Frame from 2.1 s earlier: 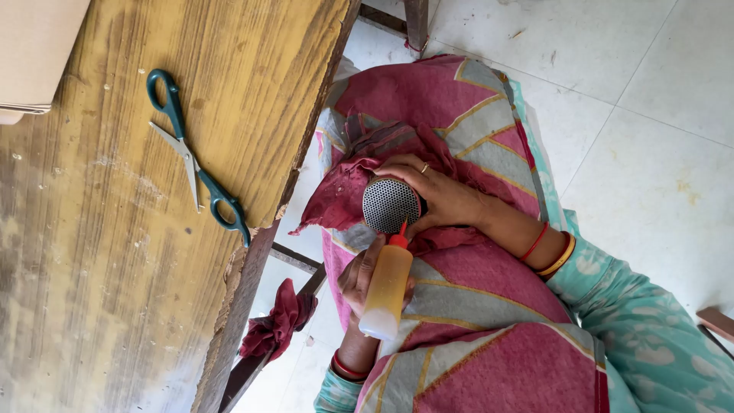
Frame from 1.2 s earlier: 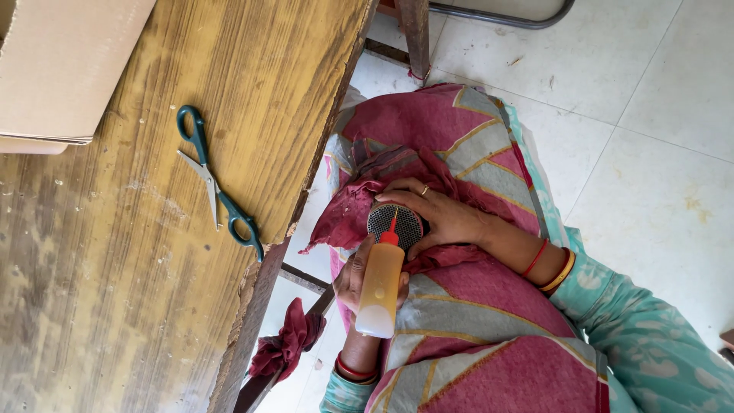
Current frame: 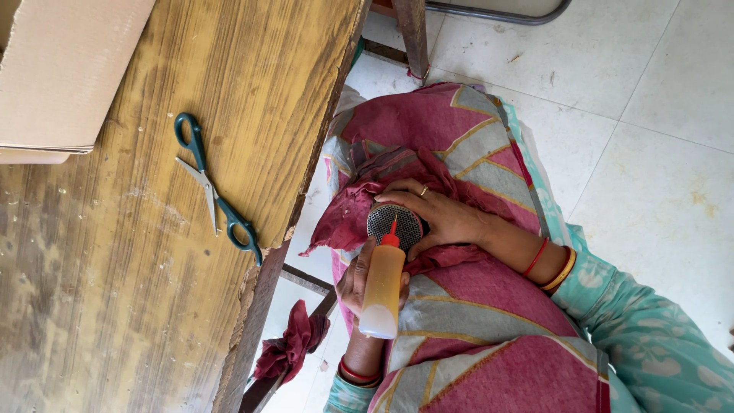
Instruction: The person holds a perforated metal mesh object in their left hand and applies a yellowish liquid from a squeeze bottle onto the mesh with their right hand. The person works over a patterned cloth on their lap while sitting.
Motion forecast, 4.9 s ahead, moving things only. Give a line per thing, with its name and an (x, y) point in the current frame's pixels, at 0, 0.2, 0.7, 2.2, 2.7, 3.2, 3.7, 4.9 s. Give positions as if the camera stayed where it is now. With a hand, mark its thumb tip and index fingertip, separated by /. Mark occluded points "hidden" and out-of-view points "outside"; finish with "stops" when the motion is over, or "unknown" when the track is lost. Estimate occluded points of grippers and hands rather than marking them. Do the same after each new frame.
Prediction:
left hand: (406, 266)/(386, 251) (406, 274)/(385, 253) (407, 274)/(389, 256) (410, 277)/(388, 259) stops

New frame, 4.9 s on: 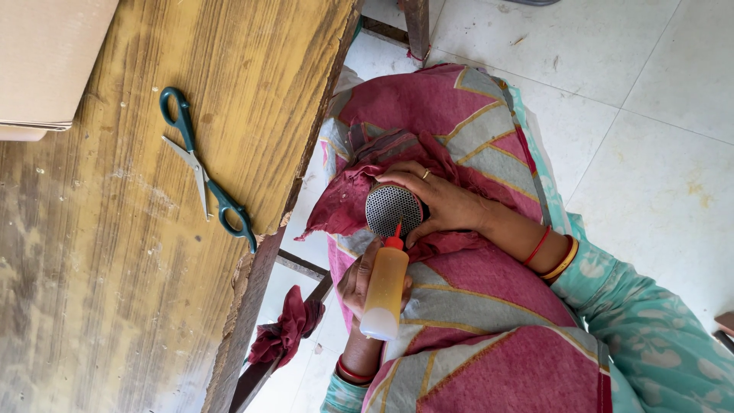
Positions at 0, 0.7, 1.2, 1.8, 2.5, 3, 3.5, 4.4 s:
left hand: (410, 270)/(377, 243) (411, 275)/(385, 253) (411, 274)/(381, 250) (411, 276)/(376, 250) (412, 278)/(376, 250) (412, 280)/(381, 257) (414, 284)/(379, 256) (415, 278)/(380, 251)

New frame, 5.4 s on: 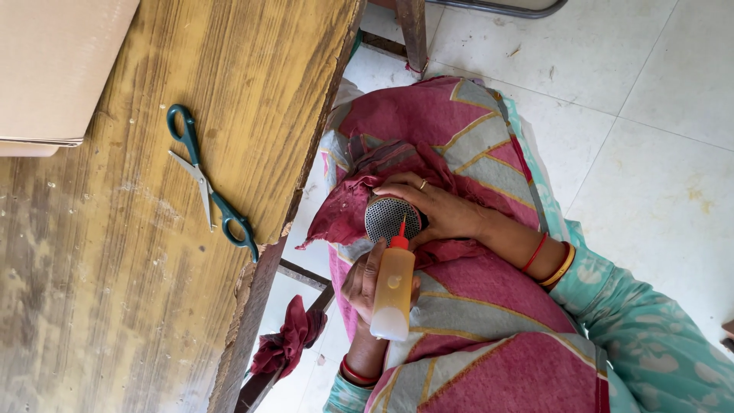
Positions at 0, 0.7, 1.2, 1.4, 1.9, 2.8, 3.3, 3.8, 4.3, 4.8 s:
squeeze bottle with red nozzle: (393, 288) (394, 291) (397, 288) (398, 291) (401, 288) (379, 280) (379, 283) stops
left hand: (419, 272)/(379, 240) (420, 276)/(382, 243) (422, 271)/(386, 242) (423, 274)/(386, 244) (426, 271)/(389, 240) (404, 260)/(379, 241) stops

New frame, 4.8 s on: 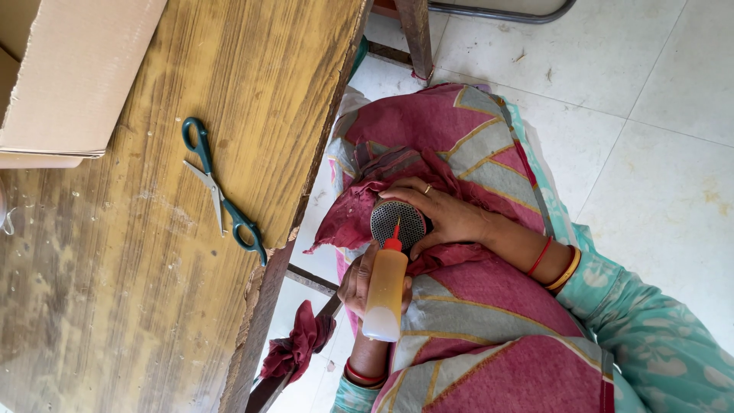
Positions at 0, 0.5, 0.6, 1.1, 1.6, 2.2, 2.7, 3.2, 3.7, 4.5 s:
left hand: (410, 270)/(381, 248) (412, 274)/(381, 249) (411, 271)/(381, 248) (411, 275)/(385, 254) (412, 276)/(380, 251) (411, 278)/(378, 252) (412, 277)/(379, 252) (412, 278)/(381, 254) (410, 278)/(383, 257) (412, 283)/(386, 265)

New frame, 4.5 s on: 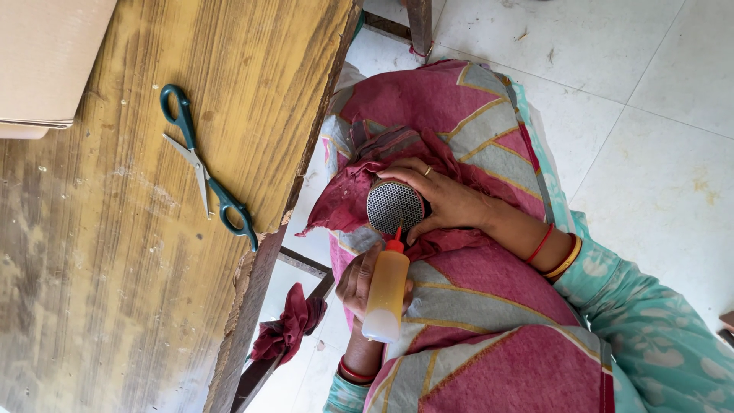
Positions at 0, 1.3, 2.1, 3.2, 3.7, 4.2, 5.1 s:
squeeze bottle with red nozzle: (387, 291) (386, 295) (387, 296) (373, 270) stops
left hand: (410, 273)/(383, 253) (411, 281)/(382, 257) (411, 282)/(378, 256) (398, 250)/(361, 220) (400, 251)/(375, 228) stops

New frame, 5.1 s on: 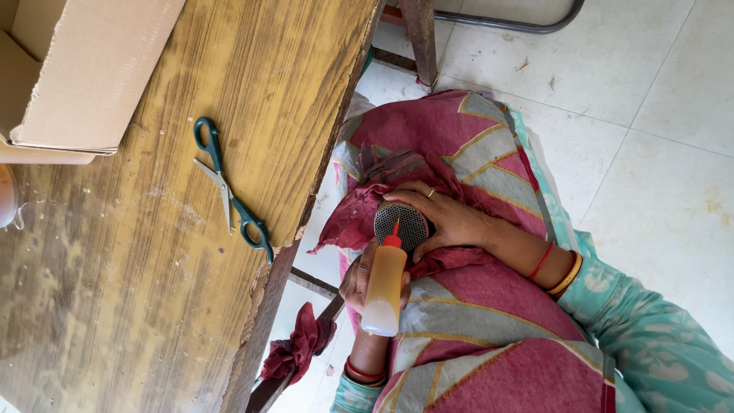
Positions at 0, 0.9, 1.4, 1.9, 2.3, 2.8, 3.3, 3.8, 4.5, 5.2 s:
left hand: (406, 266)/(379, 243) (408, 270)/(380, 246) (408, 270)/(383, 248) (408, 272)/(381, 248) (409, 274)/(382, 250) (411, 278)/(387, 257) (411, 279)/(385, 256) (412, 276)/(385, 257) (412, 281)/(378, 255) (413, 275)/(378, 250)

